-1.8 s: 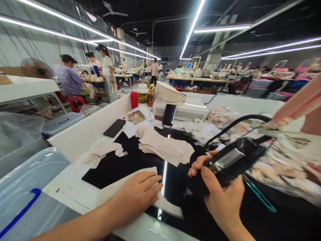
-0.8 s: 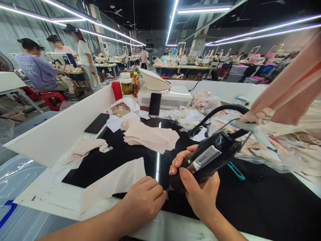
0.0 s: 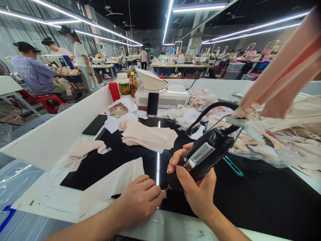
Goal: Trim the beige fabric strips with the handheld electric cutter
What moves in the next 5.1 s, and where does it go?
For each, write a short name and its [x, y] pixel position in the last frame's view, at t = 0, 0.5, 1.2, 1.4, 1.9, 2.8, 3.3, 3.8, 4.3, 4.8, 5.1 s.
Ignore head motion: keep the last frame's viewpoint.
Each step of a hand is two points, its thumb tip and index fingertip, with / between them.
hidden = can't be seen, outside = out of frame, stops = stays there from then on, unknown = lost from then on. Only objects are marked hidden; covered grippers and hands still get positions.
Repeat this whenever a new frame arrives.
black handheld electric cutter: [203, 155] [202, 157] [209, 161] [212, 164] [210, 166] [214, 166] [210, 162] [190, 156] [203, 160] [204, 162] [195, 165]
left hand: [163, 193]/[162, 196] [163, 193]/[162, 196] [163, 193]/[164, 196] [163, 193]/[164, 195] [160, 193]/[162, 195] [152, 193]/[155, 195] [151, 194]/[154, 196] [152, 195]/[156, 196] stops
right hand: [176, 161]/[186, 153] [174, 162]/[185, 152] [182, 165]/[191, 153] [183, 171]/[192, 156] [180, 169]/[190, 157] [182, 172]/[191, 158] [182, 167]/[191, 154] [166, 160]/[177, 149] [175, 161]/[186, 151] [175, 165]/[185, 153] [169, 170]/[179, 157]

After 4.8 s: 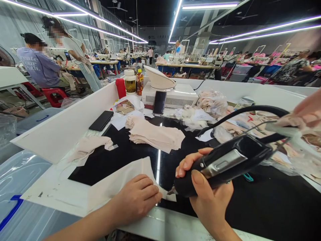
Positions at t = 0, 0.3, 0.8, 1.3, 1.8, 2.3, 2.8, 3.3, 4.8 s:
black handheld electric cutter: [223, 165] [215, 168] [227, 170] [232, 171] [230, 173] [226, 174] [217, 143] [208, 142] [183, 144]
beige fabric piece: [124, 178] [124, 178] [124, 178] [124, 177] [124, 177] [124, 177] [151, 190] [142, 193] [136, 193]
left hand: [158, 194]/[162, 196] [160, 196]/[162, 196] [159, 195]/[162, 196] [161, 197]/[167, 194] [161, 200]/[168, 198] [161, 202]/[167, 198] [145, 184]/[152, 186] [159, 192]/[170, 172] [152, 188]/[161, 174]
right hand: [190, 166]/[200, 155] [186, 171]/[195, 158] [193, 173]/[203, 159] [196, 173]/[205, 159] [197, 179]/[204, 162] [194, 176]/[202, 162] [192, 144]/[204, 139] [184, 145]/[193, 141] [164, 148]/[174, 144]

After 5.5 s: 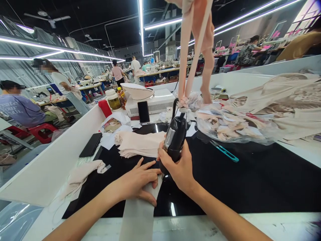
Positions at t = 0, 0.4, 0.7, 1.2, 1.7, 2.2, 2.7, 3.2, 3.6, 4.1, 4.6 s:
black handheld electric cutter: [174, 141] [172, 144] [172, 149] [174, 154] [171, 157] [175, 156] [176, 152] [176, 151] [178, 152] [186, 148] [191, 151]
beige fabric piece: [139, 212] [140, 213] [139, 213] [139, 218] [140, 216] [153, 198] [149, 187] [148, 189] [139, 210] [142, 210] [145, 209]
left hand: [156, 206]/[153, 191] [154, 203]/[153, 190] [156, 204]/[156, 189] [156, 209]/[163, 187] [156, 208]/[171, 180] [155, 196]/[151, 195] [150, 200]/[153, 200] [145, 199]/[152, 202] [137, 196]/[150, 197] [145, 181]/[151, 176] [144, 184]/[151, 180]
right hand: [158, 148]/[166, 142] [157, 152]/[162, 144] [154, 158]/[161, 147] [154, 164]/[159, 152] [152, 167]/[158, 153] [156, 160]/[164, 151] [158, 157]/[167, 148] [158, 156]/[167, 148] [159, 158]/[168, 147] [166, 155]/[173, 145] [170, 160]/[177, 148]

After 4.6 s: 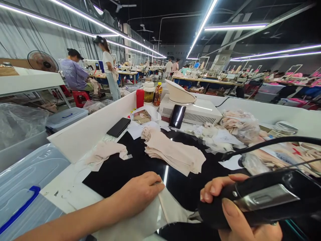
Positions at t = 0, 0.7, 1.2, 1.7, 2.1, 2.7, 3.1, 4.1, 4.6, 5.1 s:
black handheld electric cutter: [263, 199] [207, 152] [205, 153] [214, 158] [212, 157] [218, 164] [218, 167] [274, 202] [280, 205] [268, 192]
beige fabric piece: [150, 214] [153, 212] [152, 212] [153, 215] [151, 216] [148, 217] [147, 218] [134, 200] [132, 201] [133, 204]
left hand: [157, 189]/[165, 188] [157, 191]/[166, 190] [156, 190]/[165, 190] [157, 193]/[165, 193] [157, 193]/[165, 193] [153, 193]/[164, 197] [153, 193]/[163, 198] [170, 213]/[174, 211] [174, 233]/[177, 212] [181, 238]/[180, 213]
right hand: [220, 192]/[230, 180] [182, 151]/[194, 147] [181, 151]/[192, 147] [187, 158]/[198, 152] [186, 158]/[197, 152] [190, 163]/[201, 156] [188, 165]/[200, 158] [227, 192]/[241, 185] [229, 195]/[245, 186] [221, 186]/[235, 176]

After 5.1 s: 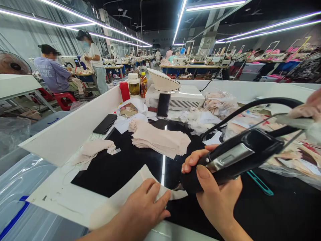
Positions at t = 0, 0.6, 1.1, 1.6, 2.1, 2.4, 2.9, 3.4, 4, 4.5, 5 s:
black handheld electric cutter: [231, 159] [211, 154] [207, 151] [204, 152] [196, 150] [193, 148] [195, 144] [226, 151] [243, 162] [246, 164] [275, 152]
beige fabric piece: [127, 193] [127, 194] [127, 194] [127, 194] [125, 194] [125, 194] [124, 193] [141, 201] [134, 212] [131, 214] [136, 199]
left hand: [172, 213]/[170, 193] [171, 214]/[170, 192] [171, 212]/[170, 192] [170, 213]/[171, 192] [167, 209]/[171, 192] [168, 208]/[171, 191] [167, 208]/[169, 192] [145, 182]/[150, 182] [153, 182]/[155, 185] [157, 190]/[162, 188] [159, 175]/[158, 175]
right hand: [194, 162]/[207, 151] [184, 158]/[195, 148] [182, 156]/[193, 146] [179, 157]/[191, 148] [173, 156]/[186, 146] [170, 152]/[184, 143] [174, 148]/[187, 141] [189, 154]/[202, 145] [190, 160]/[204, 153] [188, 160]/[201, 157] [186, 187]/[195, 157]

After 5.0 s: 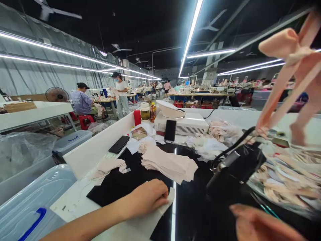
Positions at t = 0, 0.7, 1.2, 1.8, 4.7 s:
beige fabric piece: [143, 222] [166, 157] [166, 161] stops
beige fabric piece: [107, 166] [107, 166] [107, 166] [109, 169] [144, 219]
left hand: [167, 202]/[166, 202] [158, 138]/[156, 135] [125, 153]/[123, 149] [119, 160]/[117, 156] [139, 206]/[138, 211]
right hand: [190, 208]/[199, 180] [182, 151]/[183, 151] [166, 168]/[164, 164] [160, 180]/[159, 178] [171, 198]/[172, 203]

